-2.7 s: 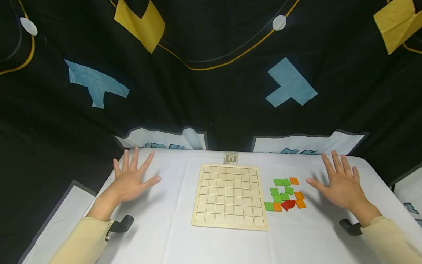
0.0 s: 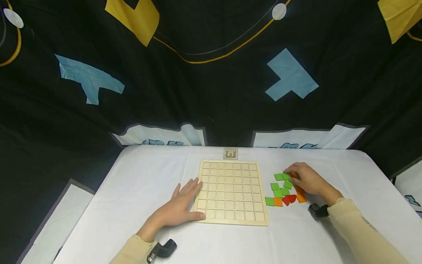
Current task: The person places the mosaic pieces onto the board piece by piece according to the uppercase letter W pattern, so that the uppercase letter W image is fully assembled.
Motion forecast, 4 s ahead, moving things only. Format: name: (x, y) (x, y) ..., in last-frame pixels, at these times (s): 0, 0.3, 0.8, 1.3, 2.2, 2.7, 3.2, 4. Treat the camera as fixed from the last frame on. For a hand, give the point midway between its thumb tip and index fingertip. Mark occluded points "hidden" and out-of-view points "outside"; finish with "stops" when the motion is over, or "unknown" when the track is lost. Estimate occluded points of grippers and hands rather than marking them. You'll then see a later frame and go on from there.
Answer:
green square tile: (287, 177) (287, 176) (283, 172) (273, 171) (254, 176) (247, 179) stops
right hand: (280, 176) (280, 176) (278, 172) (269, 172) (250, 176) (243, 178) stops

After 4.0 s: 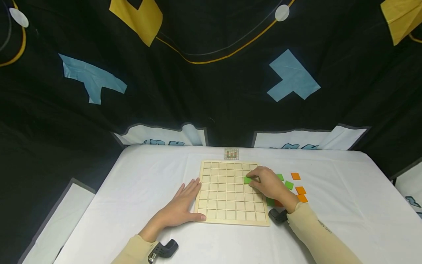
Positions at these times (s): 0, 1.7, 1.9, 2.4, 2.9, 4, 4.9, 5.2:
orange square tile: (295, 176) (295, 176) (295, 176) (295, 176) (295, 176) (295, 175) (286, 174) (278, 175)
right hand: (243, 178) (281, 169) (284, 169) (289, 172) (291, 176) (291, 176) (280, 175) (274, 176)

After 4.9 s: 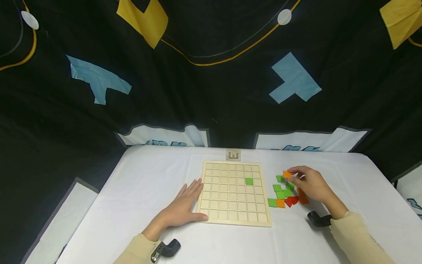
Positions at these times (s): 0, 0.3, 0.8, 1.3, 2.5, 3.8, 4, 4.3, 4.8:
orange square tile: (288, 175) (280, 176) (269, 180) (260, 185) (251, 189) stops
right hand: (282, 176) (275, 177) (265, 180) (255, 185) (246, 188) stops

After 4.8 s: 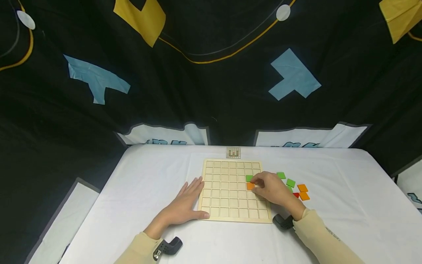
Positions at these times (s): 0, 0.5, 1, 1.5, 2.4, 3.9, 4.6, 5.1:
green square tile: (281, 175) (281, 175) (281, 175) (281, 175) (281, 175) (280, 174) (276, 175) (272, 180)
right hand: (247, 185) (255, 181) (269, 176) (276, 171) (275, 173) (274, 174) (271, 176) (267, 180)

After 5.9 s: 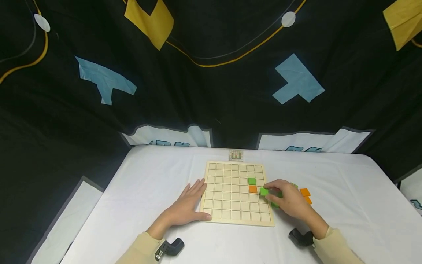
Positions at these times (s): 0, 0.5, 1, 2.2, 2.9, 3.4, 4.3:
green square tile: (264, 191) (259, 197) (257, 198) stops
right hand: (259, 191) (254, 196) (251, 197) (248, 196) (249, 196) (260, 195) (285, 201)

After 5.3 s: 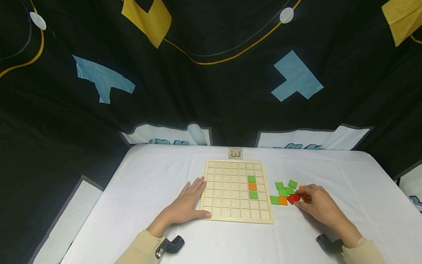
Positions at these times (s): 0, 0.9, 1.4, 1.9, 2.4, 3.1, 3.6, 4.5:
red mosaic piece: (297, 197) (298, 196) (294, 194) (285, 195) (275, 198) (264, 203) (258, 204) (256, 204)
right hand: (290, 198) (289, 197) (285, 195) (276, 196) (267, 199) (256, 204) (250, 205) (248, 204)

